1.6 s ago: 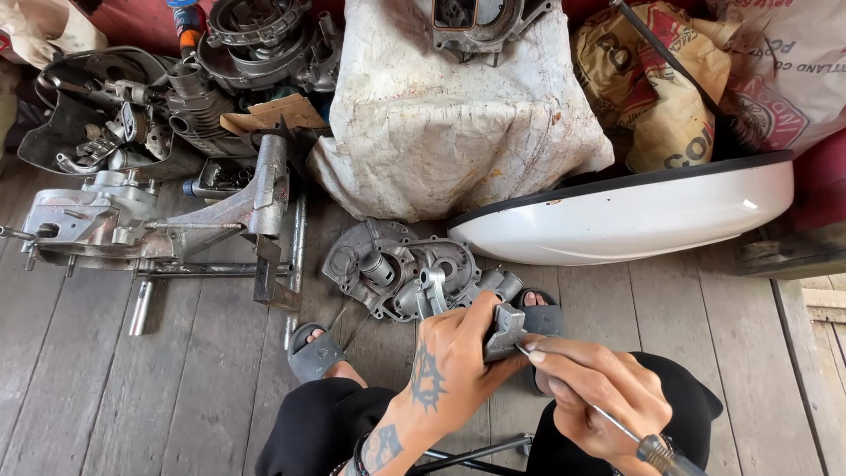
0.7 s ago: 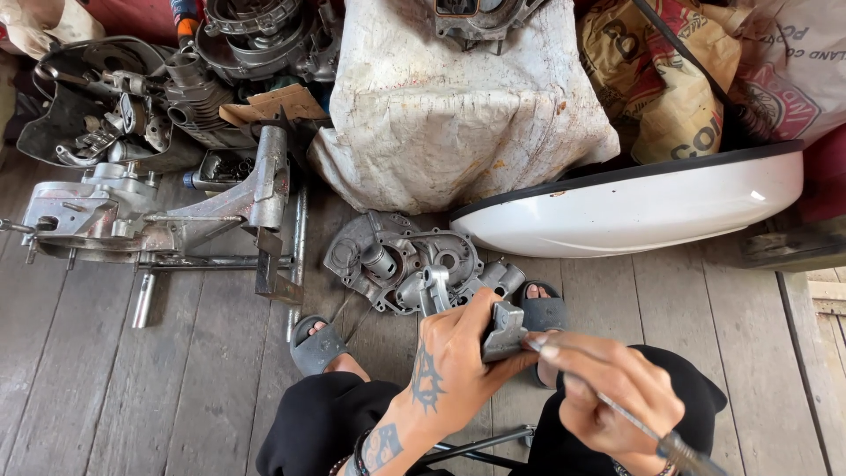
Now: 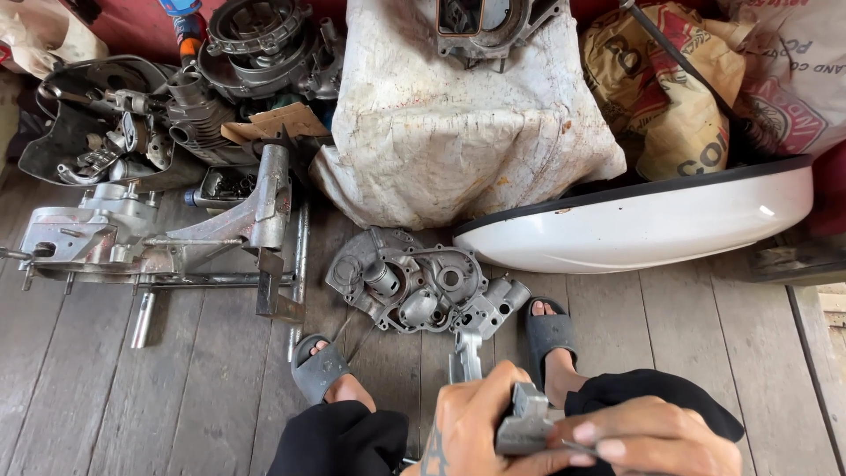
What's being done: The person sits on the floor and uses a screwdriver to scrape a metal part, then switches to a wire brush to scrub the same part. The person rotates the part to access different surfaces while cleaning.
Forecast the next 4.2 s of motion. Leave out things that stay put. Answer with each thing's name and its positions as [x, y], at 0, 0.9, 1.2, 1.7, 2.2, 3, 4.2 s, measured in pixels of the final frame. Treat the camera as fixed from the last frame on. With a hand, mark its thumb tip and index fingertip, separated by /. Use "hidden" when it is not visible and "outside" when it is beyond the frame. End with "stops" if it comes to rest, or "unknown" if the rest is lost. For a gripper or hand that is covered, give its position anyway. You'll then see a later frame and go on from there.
curved metal brake shoe: [509, 410] [513, 413] [515, 411] [506, 391] [508, 398] [506, 387] [518, 416]
long screwdriver with dark handle: [588, 451] [543, 460] [540, 449] [538, 431] outside outside outside
left hand: [584, 460]/[523, 406] [538, 427]/[507, 433] [556, 435]/[506, 427] [555, 411]/[506, 393] [561, 433]/[504, 402] [556, 412]/[500, 392] outside/[520, 419]
right hand: [595, 470]/[599, 447] [579, 473]/[552, 462] [550, 457]/[538, 449] [559, 458]/[544, 432] [590, 438]/[546, 433] [582, 426]/[550, 419] [609, 458]/[564, 449]

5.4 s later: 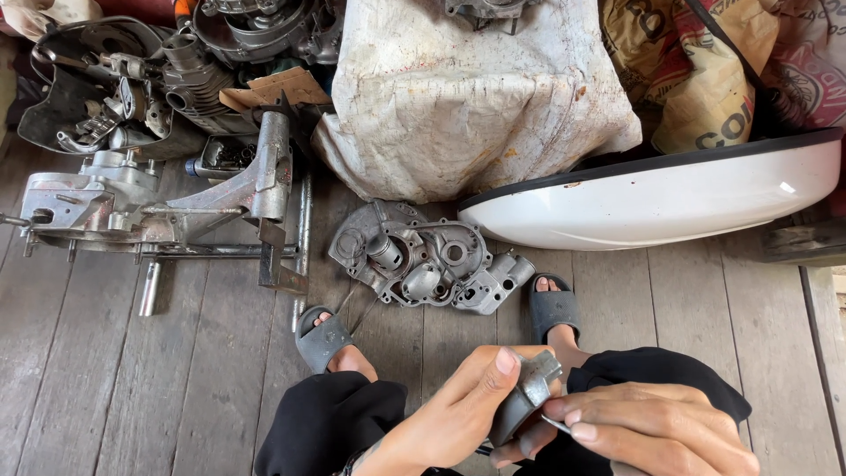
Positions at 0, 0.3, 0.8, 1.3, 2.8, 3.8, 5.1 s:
curved metal brake shoe: [521, 401] [519, 398] [526, 402] [523, 406] [506, 394] [511, 391] [480, 344]
long screwdriver with dark handle: [558, 426] [553, 419] [556, 416] [554, 417] [548, 401] [532, 405] [556, 444]
left hand: [507, 351]/[552, 409] [510, 347]/[539, 417] [542, 357]/[546, 420] [549, 358]/[543, 421] [508, 326]/[523, 410] [506, 330]/[543, 411] [539, 355]/[525, 394]
right hand: [591, 461]/[569, 419] [605, 452]/[572, 414] [620, 406]/[574, 408] [619, 407]/[574, 409] [619, 413]/[572, 406] [548, 429]/[545, 418] [587, 460]/[571, 452]

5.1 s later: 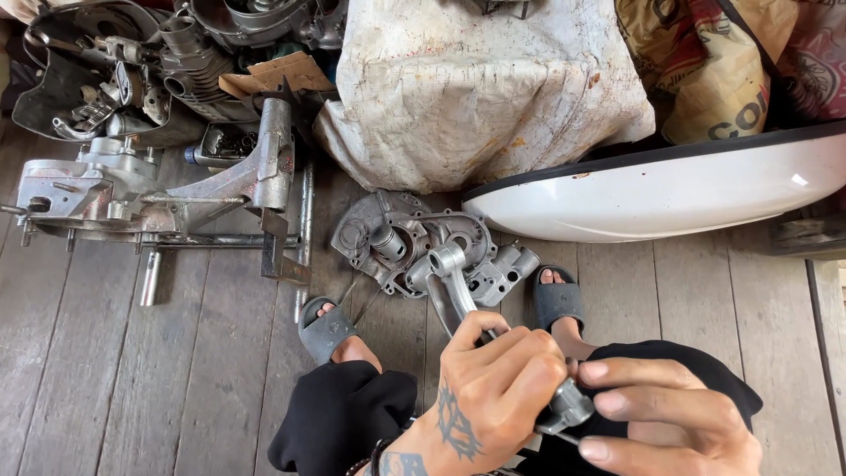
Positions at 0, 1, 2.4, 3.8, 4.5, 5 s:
curved metal brake shoe: [492, 337] [478, 329] [531, 401] [519, 388] stops
long screwdriver with dark handle: [568, 439] [566, 427] [583, 431] [547, 419] [553, 430] [551, 428]
left hand: [553, 349]/[539, 388] [560, 397]/[542, 390] [574, 426]/[555, 415] [565, 424]/[556, 405] [574, 429]/[556, 409] [575, 425]/[551, 408]
right hand: [600, 455]/[584, 447] [609, 446]/[588, 435] [632, 466]/[605, 444] [571, 432]/[559, 429] [589, 445]/[572, 441] [582, 442]/[567, 438]

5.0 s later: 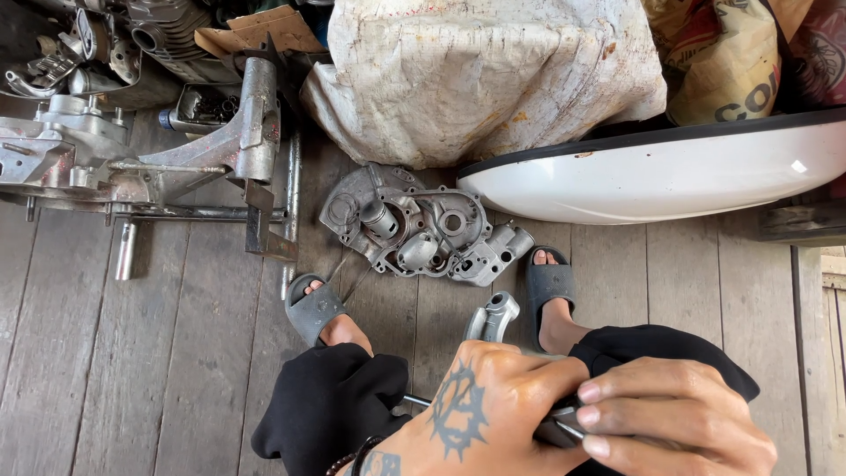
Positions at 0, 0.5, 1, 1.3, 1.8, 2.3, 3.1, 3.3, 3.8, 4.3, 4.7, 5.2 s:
curved metal brake shoe: [531, 386] [540, 400] [551, 403] [542, 386] [500, 356] [395, 273] [367, 319] [364, 321] [358, 328] [404, 329] [437, 348] [496, 379]
long screwdriver with dark handle: [571, 430] [574, 431] [759, 466] [810, 410] [755, 363] [613, 203] [526, 230] [521, 226] hidden hidden hidden hidden
left hand: [591, 423]/[566, 405] [595, 424]/[576, 407] [582, 435]/[568, 405] [608, 427]/[527, 404] [456, 268]/[470, 294] [336, 227]/[369, 232] [318, 276]/[334, 281] [314, 278]/[329, 283] [303, 287]/[319, 291] [416, 353]/[451, 296] [481, 412]/[504, 355] [586, 454]/[560, 360]
right hand: [606, 447]/[587, 440] [604, 442]/[585, 431] [653, 439]/[593, 433] [712, 402]/[638, 373] [658, 337]/[587, 304] [562, 242]/[554, 259] [502, 215]/[496, 223] [504, 214]/[495, 224] [478, 228]/[489, 225] [434, 244]/[449, 218] [456, 223]/[445, 209] [697, 333]/[690, 308]

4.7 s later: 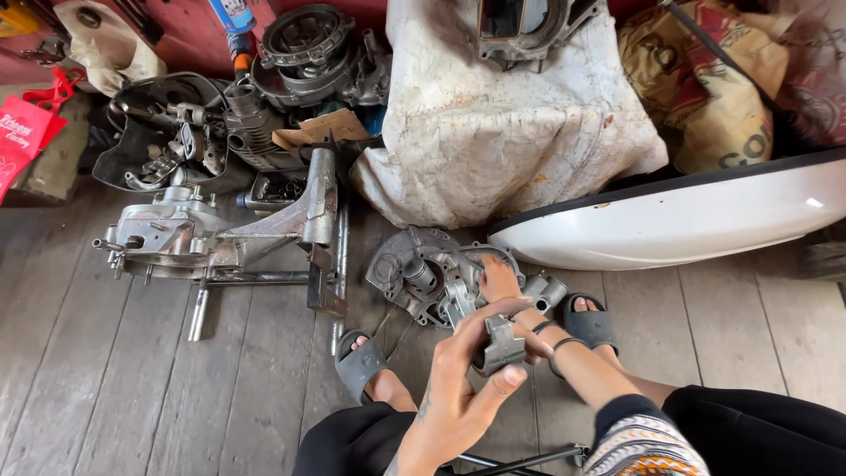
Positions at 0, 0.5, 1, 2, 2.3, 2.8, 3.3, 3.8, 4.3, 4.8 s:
curved metal brake shoe: [486, 333] [533, 360] [569, 332] [547, 352] [542, 354] [542, 358] [541, 357] [541, 356] [543, 355] [547, 352]
dark gray wire brush: hidden [673, 298] [704, 336] [670, 355] [670, 351] [652, 363] [666, 353] [662, 358] [660, 355] [644, 360]
left hand: [523, 367]/[538, 343] [609, 411]/[581, 342] [612, 351]/[601, 310] [604, 373]/[580, 352] [607, 383]/[578, 354] [595, 376]/[578, 361] [601, 377]/[574, 357] [591, 375]/[572, 358] [593, 373]/[572, 353] [577, 368]/[572, 353]
right hand: [488, 274]/[477, 262] [677, 307]/[683, 302] [654, 362]/[705, 330] [615, 382]/[677, 352] [620, 380]/[676, 341] [603, 394]/[662, 360] [615, 388]/[665, 348] [611, 386]/[672, 355] [614, 383]/[673, 350] [598, 391]/[655, 355]

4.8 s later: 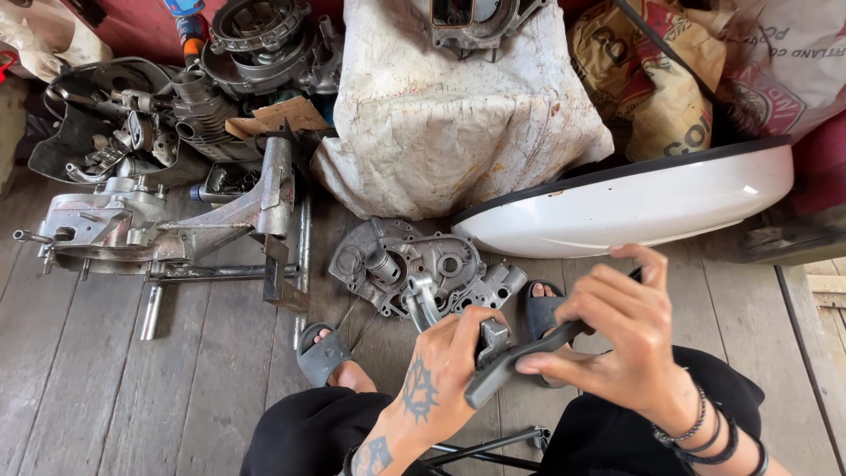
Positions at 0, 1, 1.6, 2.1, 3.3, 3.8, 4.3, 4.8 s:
dark gray wire brush: [555, 336] [570, 332] [591, 321] [632, 314] [587, 323] [585, 334] [586, 335] [592, 328]
left hand: [501, 347]/[497, 333] [515, 344]/[501, 317] [521, 334]/[501, 317] [523, 338]/[498, 327] [527, 342]/[497, 316] [528, 348]/[499, 325] [521, 351]/[504, 330] [527, 363]/[504, 331]
right hand: [511, 367]/[568, 331] [528, 353]/[588, 323] [542, 341]/[599, 319] [631, 335]/[634, 317] [533, 361]/[562, 337] [527, 372]/[556, 345] [535, 374]/[560, 344] [542, 365]/[564, 336]

